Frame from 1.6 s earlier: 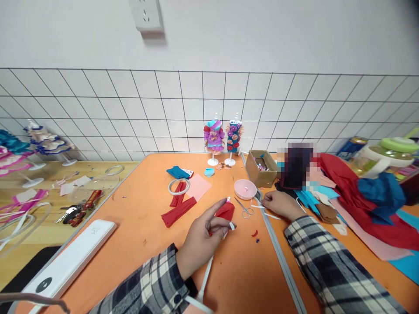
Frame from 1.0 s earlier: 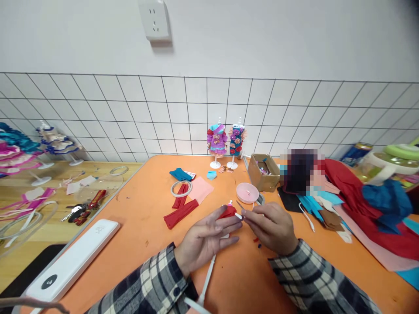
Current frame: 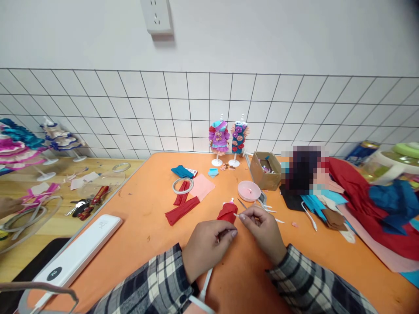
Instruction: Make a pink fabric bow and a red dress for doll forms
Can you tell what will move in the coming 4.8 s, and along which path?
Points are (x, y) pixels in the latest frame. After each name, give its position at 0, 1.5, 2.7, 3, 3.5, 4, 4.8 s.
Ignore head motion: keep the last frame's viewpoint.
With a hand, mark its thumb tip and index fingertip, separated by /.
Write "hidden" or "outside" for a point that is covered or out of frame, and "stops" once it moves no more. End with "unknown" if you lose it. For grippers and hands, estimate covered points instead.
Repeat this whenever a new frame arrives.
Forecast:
short piece of white tape: (237, 215) (231, 229) (237, 226) hidden hidden hidden hidden
left hand: (232, 233)/(237, 234) (227, 236)/(230, 248) (229, 236)/(239, 240) (232, 241)/(243, 241) (232, 244)/(243, 246) (230, 237)/(240, 236) (230, 227)/(234, 235)
right hand: (241, 214)/(243, 221) (236, 229)/(233, 232) (241, 224)/(240, 227) (267, 181)/(267, 182) (277, 161)/(272, 160) (278, 161)/(272, 154) (234, 221)/(232, 222)

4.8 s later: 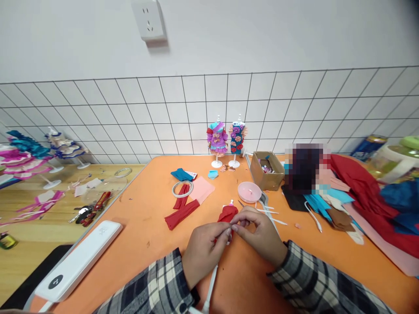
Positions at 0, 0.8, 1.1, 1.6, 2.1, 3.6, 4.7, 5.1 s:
doll form with red dress: (227, 215) (228, 223) stops
left hand: (229, 232)/(233, 240) (224, 220)/(222, 208) (228, 218)/(226, 209) (225, 220)/(223, 207) (224, 221)/(229, 216) stops
right hand: (233, 225)/(230, 226) (249, 212)/(245, 192) (252, 223)/(234, 215) (247, 224)/(231, 219) (243, 223)/(230, 223) (243, 223)/(232, 219) (234, 216)/(228, 213) (236, 216)/(233, 216)

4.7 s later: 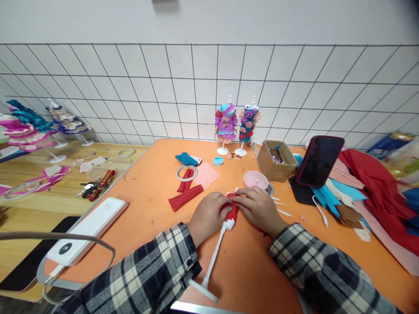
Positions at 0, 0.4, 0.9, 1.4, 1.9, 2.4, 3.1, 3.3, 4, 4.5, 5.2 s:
doll form with red dress: (231, 212) (231, 210) (231, 209) (231, 208) (227, 209) (223, 178) (201, 181) (204, 184) stops
left hand: (231, 208)/(234, 205) (230, 208)/(233, 205) (235, 214)/(235, 206) (230, 212)/(234, 204) (221, 195)/(216, 202) (223, 189)/(217, 183) (208, 185)/(185, 153) (214, 197)/(193, 155) (217, 191)/(196, 158) (219, 193)/(208, 173) (218, 203)/(204, 166)
right hand: (238, 203)/(231, 199) (240, 203)/(237, 203) (247, 212)/(237, 211) (250, 210)/(234, 207) (250, 214)/(249, 222) (215, 218)/(214, 203) (200, 207)/(199, 210) (202, 208)/(200, 213) (219, 184)/(213, 168) (221, 178)/(213, 170) (223, 175)/(220, 161)

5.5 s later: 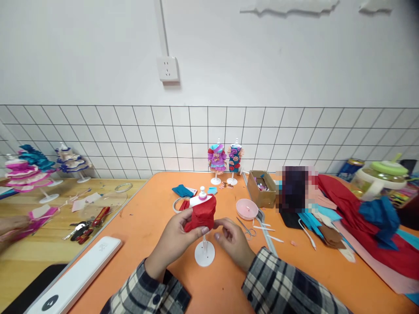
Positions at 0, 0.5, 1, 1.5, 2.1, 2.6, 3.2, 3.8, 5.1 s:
doll form with red dress: (203, 214) (209, 198) (219, 179) (220, 176) stops
long red fabric strip: hidden hidden (189, 224) (192, 226) (202, 231) (228, 236) (213, 226) (212, 217) (225, 232)
small metal scissors: (247, 229) (247, 229) (247, 229) (247, 229) (247, 229) (247, 229) (246, 225) (241, 222) (230, 253)
left hand: (207, 226)/(205, 218) (206, 226)/(199, 199) (186, 233)/(188, 227) (185, 233)/(189, 232) (202, 236)/(197, 236) (229, 245)/(228, 256) (215, 231)/(218, 233) (213, 222)/(213, 222) (223, 237)/(217, 246)
right hand: (216, 231)/(211, 224) (210, 231)/(208, 231) (218, 210)/(216, 208) (224, 211)/(219, 203) (226, 236)/(224, 218) (221, 238)/(223, 237) (250, 232)/(250, 230) (246, 229)/(243, 224) (224, 263)/(226, 260)

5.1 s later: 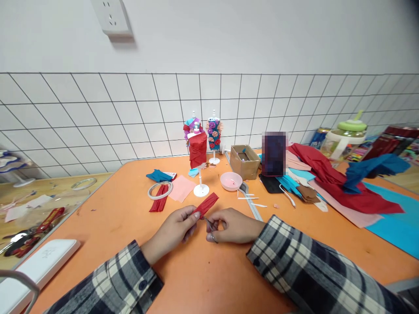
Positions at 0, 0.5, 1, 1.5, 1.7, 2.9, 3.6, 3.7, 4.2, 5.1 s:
long red fabric strip: (205, 207) (205, 203) (207, 206) (203, 207) (203, 210) (202, 222) (159, 201) (156, 203) (161, 213) (161, 213)
pleated red fabric strip: (160, 198) (160, 198) (160, 198) (160, 198) (160, 198) (160, 198) (160, 198) (160, 198) (161, 194) (160, 188)
white tape roll: (160, 190) (160, 190) (160, 190) (160, 190) (160, 190) (160, 190) (160, 190) (160, 190) (161, 191) (163, 211)
small metal scissors: (210, 227) (211, 226) (208, 224) (207, 222) (208, 224) (211, 229) (214, 209) (217, 204) (217, 210) (216, 211)
left hand: (203, 213)/(198, 224) (203, 211)/(196, 224) (204, 216)/(203, 226) (205, 216)/(206, 229) (205, 218)/(206, 230) (205, 226)/(204, 238) (159, 198)/(161, 191) (161, 201)/(157, 190) (153, 202)/(159, 192) (159, 225)/(162, 224)
right hand: (206, 240)/(209, 237) (206, 237)/(209, 236) (204, 238)/(210, 238) (204, 237)/(204, 238) (204, 239)/(205, 239) (211, 247)/(208, 245) (214, 219)/(218, 215) (217, 216)/(221, 212) (219, 221)/(221, 216) (219, 223)/(220, 218)

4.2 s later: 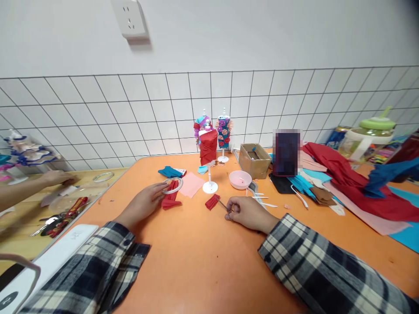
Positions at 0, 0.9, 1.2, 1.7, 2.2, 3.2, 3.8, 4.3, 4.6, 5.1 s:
pleated red fabric strip: (172, 188) (172, 183) (172, 183) (176, 187) (178, 188) (180, 189) (183, 188) stops
small red fabric piece: (212, 201) (212, 201) (212, 201) (212, 201) (212, 201) (212, 201) (212, 201) (212, 201) (213, 197) (215, 210)
white tape roll: (172, 186) (174, 205) (173, 204) (178, 209) (178, 209) (180, 206) (183, 198) stops
small metal scissors: (225, 207) (225, 207) (225, 208) (225, 209) (226, 208) (224, 213) (227, 208) (229, 204) (230, 198) hidden
left hand: (165, 195)/(170, 186) (170, 217)/(173, 217) (178, 213)/(173, 195) (177, 201)/(176, 195) (170, 197)/(171, 194) (166, 201)/(168, 201) (162, 190)/(161, 186) (197, 209)/(201, 202) (219, 202)/(214, 198) (217, 209)/(210, 208)
right hand: (227, 217)/(229, 213) (227, 219)/(229, 215) (227, 220)/(228, 215) (228, 220)/(229, 216) (229, 220)/(230, 216) (178, 219)/(181, 217) (215, 204)/(209, 197) (234, 209)/(235, 208) (234, 201)/(235, 201) (218, 207)/(214, 201)

